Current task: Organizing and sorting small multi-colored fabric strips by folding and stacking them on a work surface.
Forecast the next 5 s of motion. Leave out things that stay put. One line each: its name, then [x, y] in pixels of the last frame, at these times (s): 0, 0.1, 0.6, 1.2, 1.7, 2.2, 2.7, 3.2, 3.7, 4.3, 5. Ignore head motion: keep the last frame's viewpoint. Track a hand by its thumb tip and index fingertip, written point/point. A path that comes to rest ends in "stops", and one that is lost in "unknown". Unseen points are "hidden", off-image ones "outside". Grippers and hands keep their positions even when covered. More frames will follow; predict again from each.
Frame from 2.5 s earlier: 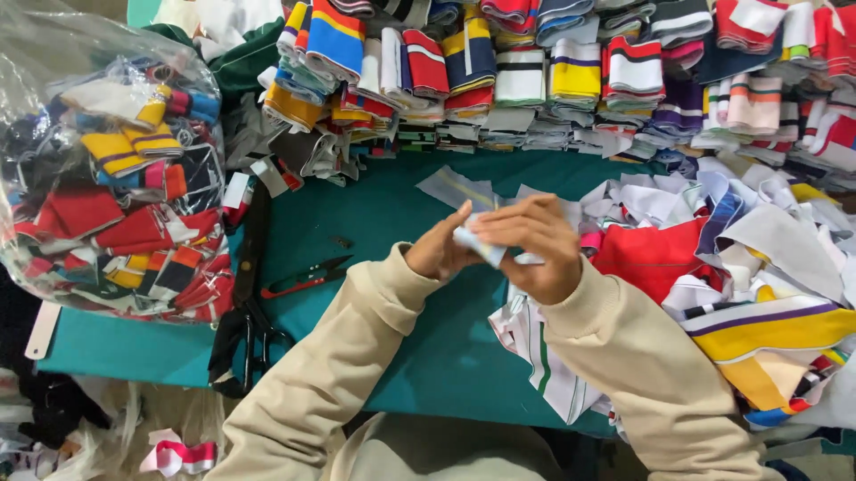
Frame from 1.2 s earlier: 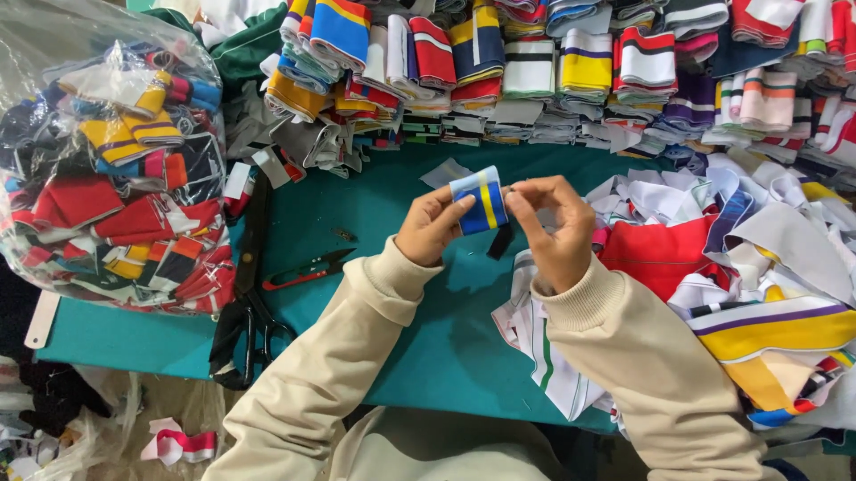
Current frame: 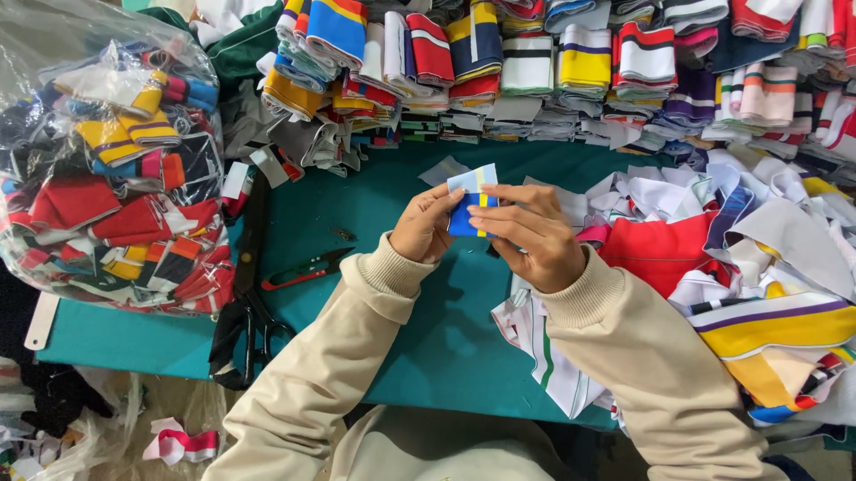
blue fabric strip with yellow stripe: [472, 203] [470, 201] [481, 205] [481, 202] [468, 193] [474, 202] [480, 204] [469, 195] [462, 198] [472, 206] [456, 192]
left hand: [461, 193]/[476, 178] [459, 190]/[471, 174] [466, 193]/[480, 178] [468, 204]/[476, 179] [451, 189]/[464, 170] [457, 194]/[470, 173] [464, 187]/[482, 165] [455, 190]/[465, 171] [458, 188]/[465, 176] [460, 177]/[478, 168] [448, 178]/[462, 153]
right hand: [477, 226]/[471, 226] [477, 228]/[470, 225] [498, 204]/[491, 199] [501, 199]/[510, 183] [502, 205]/[488, 197] [490, 223]/[480, 219] [506, 204]/[499, 196] [496, 202]/[495, 184] [492, 210]/[472, 211] [507, 203]/[500, 200] [494, 202]/[505, 150]

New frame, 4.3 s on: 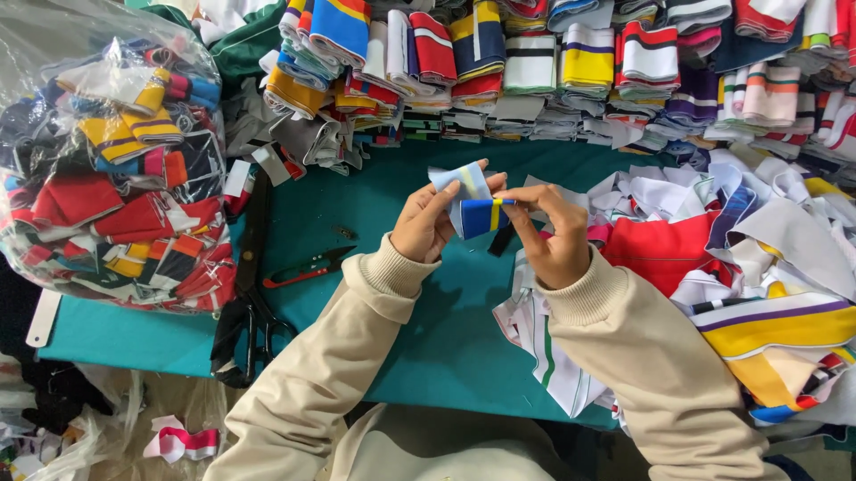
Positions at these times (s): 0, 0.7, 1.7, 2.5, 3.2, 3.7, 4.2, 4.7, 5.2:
blue fabric strip with yellow stripe: [475, 204] [459, 191] [466, 203] [478, 205] [465, 199] [478, 205] [483, 205] [461, 192] [465, 198]
left hand: [463, 175]/[482, 167] [451, 176]/[465, 152] [466, 191]/[477, 180] [479, 202]/[482, 180] [463, 187]/[473, 175] [468, 192]/[484, 182] [476, 201]/[487, 185] [451, 186]/[457, 170] [459, 190]/[468, 178]
right hand: [510, 202]/[503, 199] [498, 200]/[509, 149] [486, 222]/[468, 221] [499, 206]/[489, 191] [479, 227]/[468, 230] [503, 211]/[494, 207] [499, 201]/[496, 186] [481, 221]/[476, 174] [485, 220]/[464, 214]

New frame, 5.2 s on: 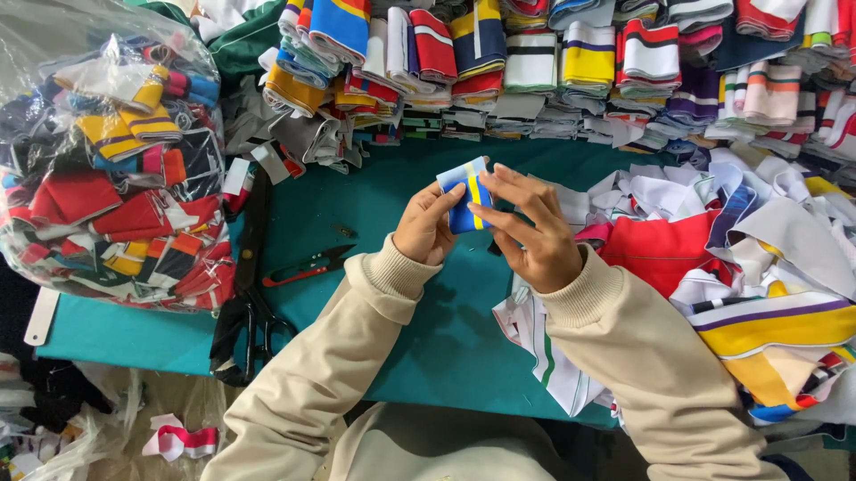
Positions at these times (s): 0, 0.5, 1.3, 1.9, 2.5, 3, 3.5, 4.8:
blue fabric strip with yellow stripe: [467, 196] [482, 202] [487, 200] [473, 201] [495, 187] [496, 208] [491, 210] [668, 38]
left hand: [460, 188]/[469, 176] [464, 190]/[479, 178] [484, 203]/[480, 167] [465, 191]/[469, 165] [483, 201]/[488, 185] [481, 220]/[489, 207] [472, 216]/[477, 210] [485, 197]/[491, 187]
right hand: [486, 219]/[466, 213] [501, 211]/[491, 205] [504, 200]/[500, 185] [485, 221]/[471, 221] [513, 194]/[510, 181] [494, 215]/[486, 193] [499, 216]/[495, 204] [690, 19]/[708, 9]

